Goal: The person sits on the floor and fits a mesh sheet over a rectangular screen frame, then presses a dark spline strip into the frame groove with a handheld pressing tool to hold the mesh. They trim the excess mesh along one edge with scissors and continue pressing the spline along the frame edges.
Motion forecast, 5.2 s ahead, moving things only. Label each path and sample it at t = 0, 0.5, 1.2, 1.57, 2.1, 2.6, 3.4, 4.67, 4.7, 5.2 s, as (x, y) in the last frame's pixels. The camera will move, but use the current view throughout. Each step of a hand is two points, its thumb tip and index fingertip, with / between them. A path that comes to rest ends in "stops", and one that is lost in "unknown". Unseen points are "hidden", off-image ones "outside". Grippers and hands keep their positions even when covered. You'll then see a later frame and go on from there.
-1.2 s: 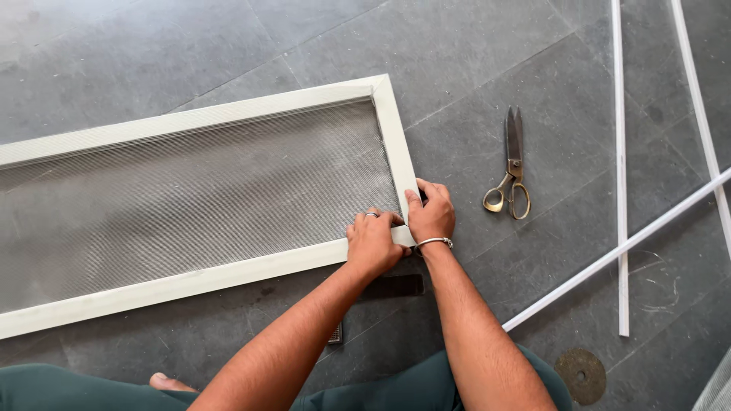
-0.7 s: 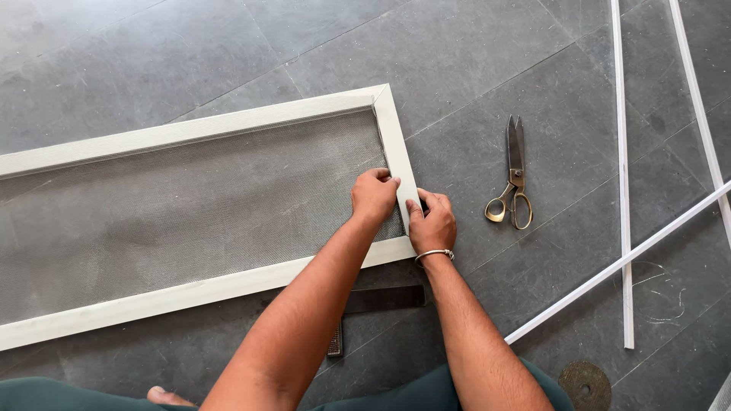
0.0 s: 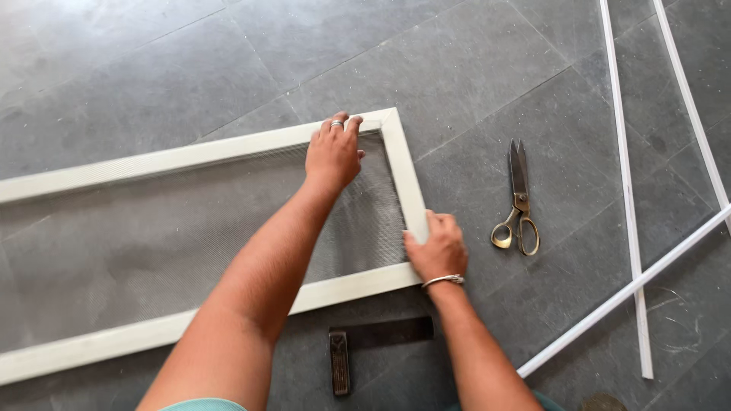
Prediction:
white rectangular screen frame with mesh: (194, 243) (226, 244) (234, 229) (221, 246) (198, 251) (209, 248) (220, 242) (218, 233) (218, 232) (228, 229)
dark metal try square: (365, 340) (365, 340) (365, 340) (365, 340) (359, 383) (349, 234) (358, 200) (366, 186) (367, 184) (356, 154)
left hand: (362, 154)/(357, 119) (400, 151)/(428, 139) (396, 167)/(390, 162) (362, 359)/(329, 315) (333, 384)/(325, 346) (342, 239)/(335, 228) (341, 206)/(334, 202) (357, 196)/(345, 183) (360, 195)/(348, 181) (346, 166)/(337, 161)
right hand: (407, 234)/(429, 212) (432, 230)/(452, 205) (427, 222)/(447, 204) (429, 222)/(449, 213) (430, 222)/(447, 216) (437, 212)/(448, 210) stops

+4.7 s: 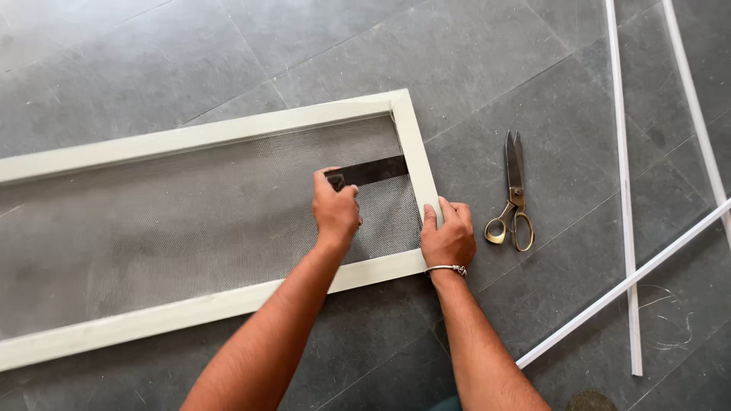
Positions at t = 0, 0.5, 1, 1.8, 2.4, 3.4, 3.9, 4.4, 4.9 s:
white rectangular screen frame with mesh: (200, 225) (210, 222) (205, 208) (194, 174) (301, 188) (320, 181) (343, 160) (323, 184) (310, 190)
dark metal try square: (358, 176) (346, 144) (349, 122) (385, 83) (218, 292) (376, 213) (358, 223) (265, 281) (251, 288)
left hand: (350, 187)/(338, 172) (336, 156)/(327, 151) (337, 130)/(325, 124) (386, 101)/(375, 88) (264, 306)/(239, 283) (158, 337)/(139, 325) (186, 314)/(182, 296) (190, 306)/(188, 297) (196, 313)/(190, 302)
right hand: (428, 206)/(441, 199) (426, 207)/(440, 199) (426, 206)/(441, 199) (413, 209)/(441, 197) (293, 270)/(299, 239) (389, 228)/(394, 193) (368, 235)/(375, 218) (293, 277)/(300, 271) (273, 277)/(279, 277)

